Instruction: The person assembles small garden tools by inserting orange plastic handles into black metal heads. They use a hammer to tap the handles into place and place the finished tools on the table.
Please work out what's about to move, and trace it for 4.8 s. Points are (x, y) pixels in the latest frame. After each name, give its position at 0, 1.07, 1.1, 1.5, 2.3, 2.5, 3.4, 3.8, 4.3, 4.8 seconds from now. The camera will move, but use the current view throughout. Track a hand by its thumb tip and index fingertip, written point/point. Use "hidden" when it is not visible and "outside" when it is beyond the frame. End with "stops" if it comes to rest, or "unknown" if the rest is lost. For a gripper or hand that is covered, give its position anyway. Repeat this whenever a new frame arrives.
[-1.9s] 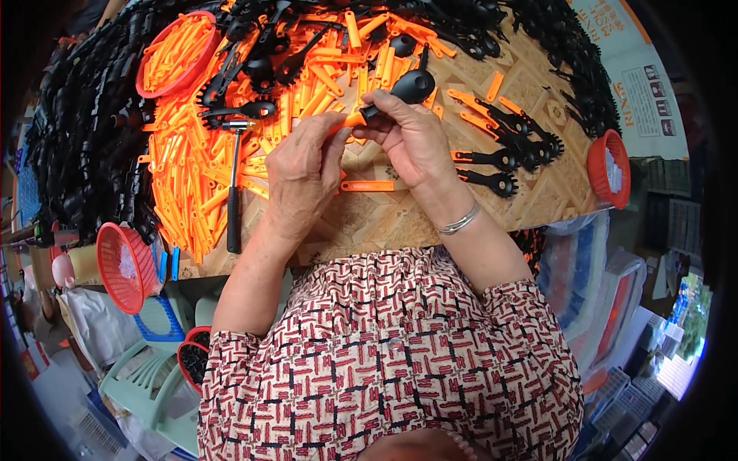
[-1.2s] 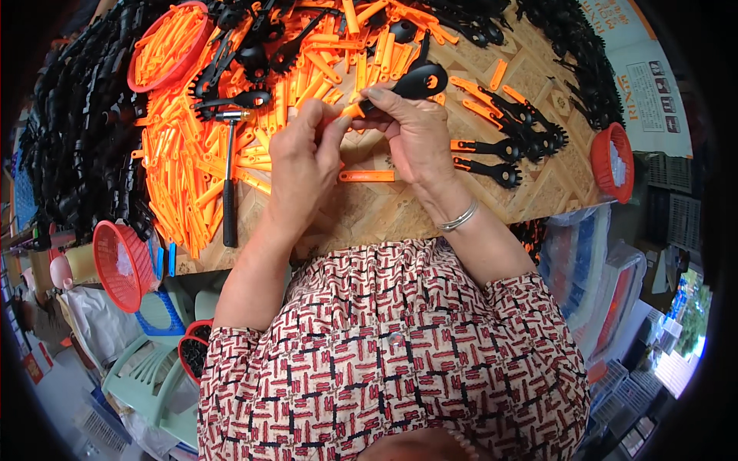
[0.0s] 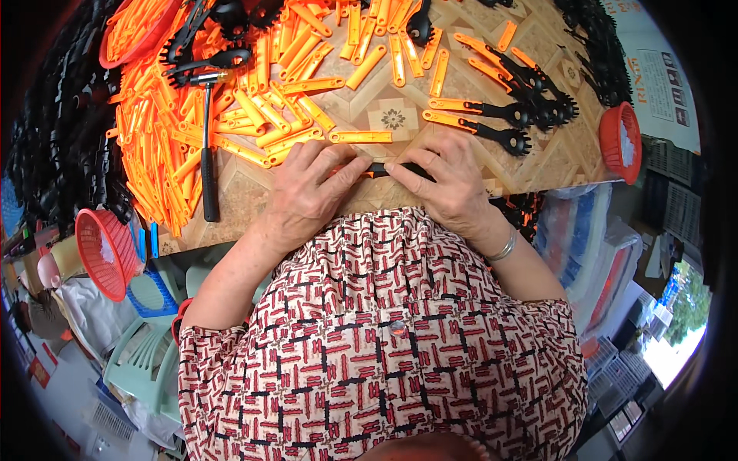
black toothed spoon head: (412, 172) (536, 85) (539, 84) hidden hidden hidden hidden hidden hidden hidden
orange plastic handle: (364, 174) (496, 53) (500, 52) hidden hidden hidden hidden hidden hidden hidden
black toothed spoon head: (420, 24) (420, 24) (420, 24) (420, 24) (478, 56) (493, 66) (476, 82) (449, 97) (433, 131) (430, 144)
orange plastic handle: hidden hidden hidden hidden hidden hidden (365, 46) (372, 44) (381, 103) (387, 113)
left hand: (350, 182)/(368, 156) (347, 61)/(336, 43) (353, 46)/(336, 31) (334, 67)/(314, 55) (366, 47)/(369, 34) (350, 41)/(358, 29) (365, 45)/(355, 36) (366, 57)/(372, 50) (360, 106)/(376, 91) (368, 116)/(376, 104)
right hand: (414, 185)/(395, 166) (529, 112)/(533, 90) (537, 106)/(543, 83) (478, 45)/(475, 27) (482, 41)/(475, 31) (496, 50)/(490, 42) (483, 55)/(479, 29) (432, 63)/(418, 63) (402, 103)/(394, 112) (396, 121)/(392, 122)

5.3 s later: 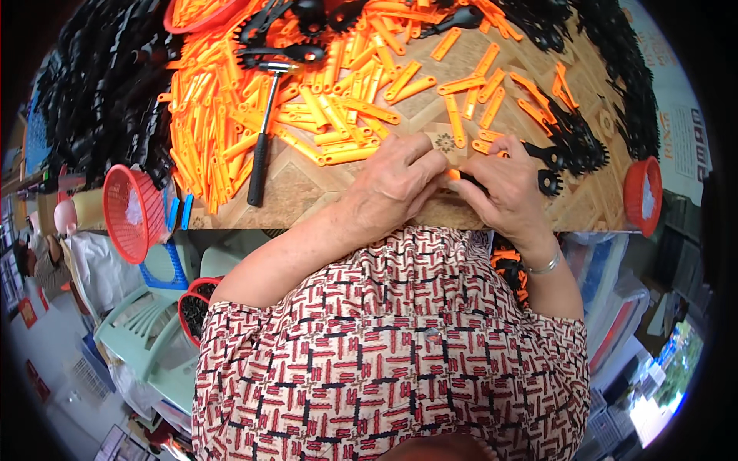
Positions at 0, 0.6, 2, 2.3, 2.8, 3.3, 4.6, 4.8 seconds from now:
black toothed spoon head: (473, 182) (550, 109) hidden hidden hidden hidden hidden hidden
orange plastic handle: (452, 175) (526, 85) hidden hidden hidden hidden hidden hidden
black toothed spoon head: hidden hidden hidden hidden (469, 15) (464, 23) (455, 165) (460, 173)
orange plastic handle: hidden hidden hidden hidden hidden (353, 90) (380, 87) (398, 132)
orange plastic handle: (421, 154) (421, 154) (421, 154) (439, 160) (399, 157) stops
left hand: (437, 186)/(441, 171) (361, 111)/(359, 92) (394, 141)/(401, 124) (412, 163)/(428, 141) (370, 111)/(385, 87) (339, 92)/(338, 70) (370, 102)/(378, 75) (386, 138)/(397, 121)
right hand: (451, 182)/(468, 177) (550, 123)/(558, 101) (420, 44)/(401, 21) (512, 9)/outside (434, 40)/(423, 27) (465, 50)/(468, 46) (443, 141)/(420, 128) (443, 146)/(420, 140)

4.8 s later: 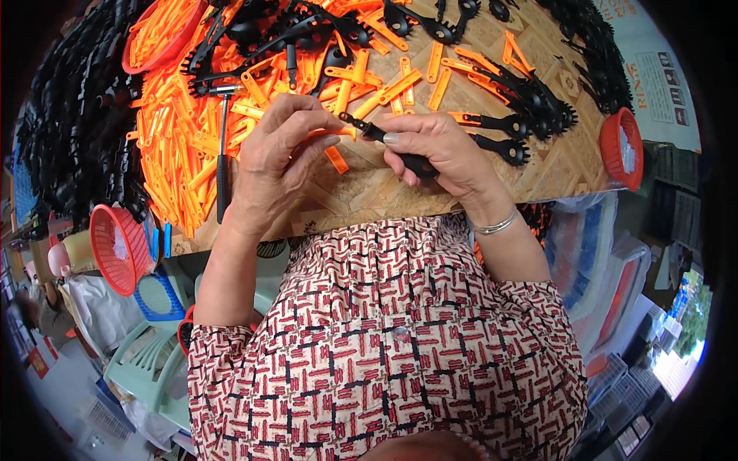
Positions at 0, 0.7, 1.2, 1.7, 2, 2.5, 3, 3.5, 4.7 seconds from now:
black toothed spoon head: (411, 159) (409, 166) (408, 166) (412, 170) (415, 168) (414, 169) (381, 172) (450, 170) (508, 143)
orange plastic handle: (339, 130) (352, 148) (348, 135) (357, 144) (356, 142) (355, 143) (353, 167) (414, 163) hidden
left hand: (329, 138)/(335, 119) (341, 150)/(348, 138) (337, 138)/(338, 128) (345, 146)/(346, 134) (346, 144)/(345, 134) (347, 145)/(344, 135) (345, 176)/(350, 152) (387, 98)/(387, 86) (322, 92)/(327, 83)
right hand: (389, 135)/(367, 134) (382, 150)/(361, 145) (384, 146)/(365, 141) (385, 153)/(367, 150) (386, 150)/(368, 151) (385, 155)/(366, 151) (390, 189)/(375, 166) (467, 186)/(459, 166) (343, 82)/(340, 78)

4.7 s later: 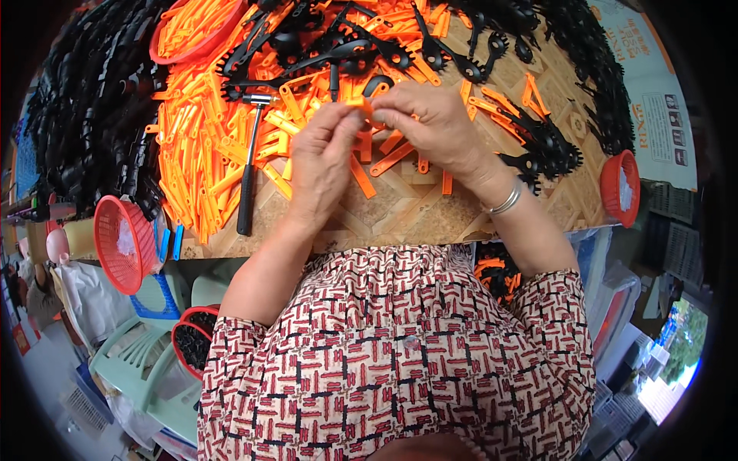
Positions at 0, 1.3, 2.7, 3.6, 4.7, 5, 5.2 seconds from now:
black toothed spoon head: hidden (404, 157) (412, 180) (404, 234) (491, 171) (494, 177) (518, 190)
orange plastic handle: (359, 106) (322, 133) (373, 165) (383, 234) (457, 156) (464, 162) (472, 165)
left hand: (359, 115)/(364, 106) (327, 142)/(328, 119) (349, 167)/(366, 147) (370, 233)/(377, 222) (385, 157)/(404, 139) (351, 130)/(365, 114) (365, 127)/(391, 116)
right hand: (383, 110)/(379, 105) (380, 131)/(372, 150) (390, 170)/(395, 184) (409, 243)/(397, 237) (491, 178)/(493, 160) (498, 186)/(493, 165) (487, 141)/(486, 126)

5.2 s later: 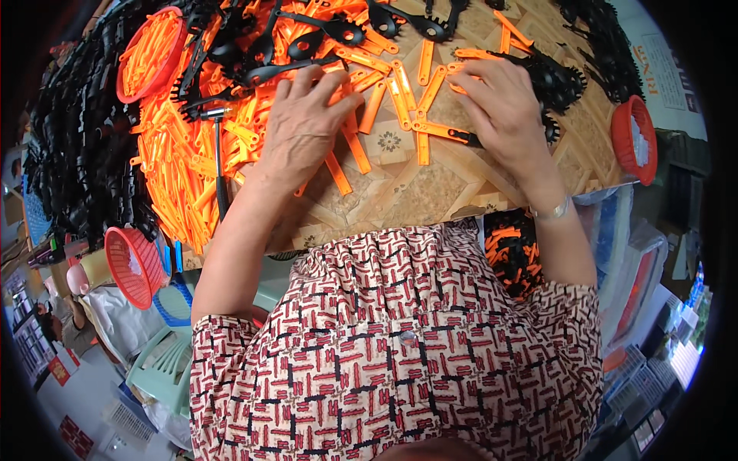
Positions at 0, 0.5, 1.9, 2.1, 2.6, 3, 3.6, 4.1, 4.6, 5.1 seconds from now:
black toothed spoon head: hidden hidden (423, 151) (426, 174) (428, 183) (429, 182) (437, 215) (452, 181) (487, 149) (501, 156)
orange plastic handle: hidden (324, 117) (336, 133) (346, 153) (359, 170) (359, 172) (367, 196) (407, 168) (434, 129) (438, 129)
black toothed spoon head: hidden (394, 19) (394, 19) (394, 19) (394, 19) (394, 19) (394, 19) (376, 30) (359, 40) (383, 198)
black toothed spoon head: hidden hidden (439, 26) (439, 26) (439, 26) (439, 26) (439, 26) (439, 26) (362, 54) (347, 119)
left hand: (332, 110)/(355, 93) (322, 129)/(330, 94) (326, 148)/(326, 120) (323, 165)/(335, 138) (335, 183)/(350, 158) (331, 184)/(353, 161) (342, 204)/(373, 172) (410, 27)/(423, 8) (351, 31)/(373, 10) (385, 191)/(397, 171)
right hand: (466, 99)/(460, 83) (374, 77)/(382, 71) (380, 132)/(384, 156) (384, 152)/(397, 182) (383, 166)/(400, 195) (385, 165)/(403, 195) (383, 209)/(401, 233) (453, 191)/(456, 175) (475, 150)/(490, 125) (403, 142)/(377, 141)

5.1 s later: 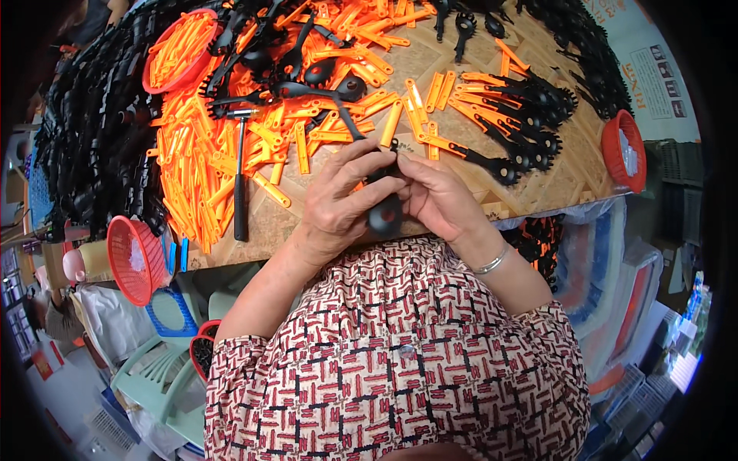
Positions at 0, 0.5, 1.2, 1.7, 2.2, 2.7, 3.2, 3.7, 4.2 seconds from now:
black toothed spoon head: (385, 207) (430, 182) (417, 204) (416, 206) (388, 202) (394, 195) (392, 193) (393, 204) (395, 210)
orange plastic handle: hidden hidden hidden hidden hidden hidden hidden (329, 163) (349, 183)
black toothed spoon head: (355, 133) (375, 130) stops
left hand: (387, 202)/(399, 181) (316, 170)/(334, 153) (304, 153)/(302, 141) (342, 182)/(343, 161) (286, 163)/(284, 152) (282, 133)/(276, 119) (320, 121)/(334, 108) (331, 164)/(339, 135) (332, 188)/(350, 164)
right hand: (405, 156)/(381, 156) (432, 141)/(418, 132) (398, 168)/(385, 160) (403, 181)/(391, 186) (365, 181)/(360, 179) (375, 164)/(359, 161) (376, 165)/(360, 170) (369, 181)/(358, 192) (362, 188)/(354, 200)

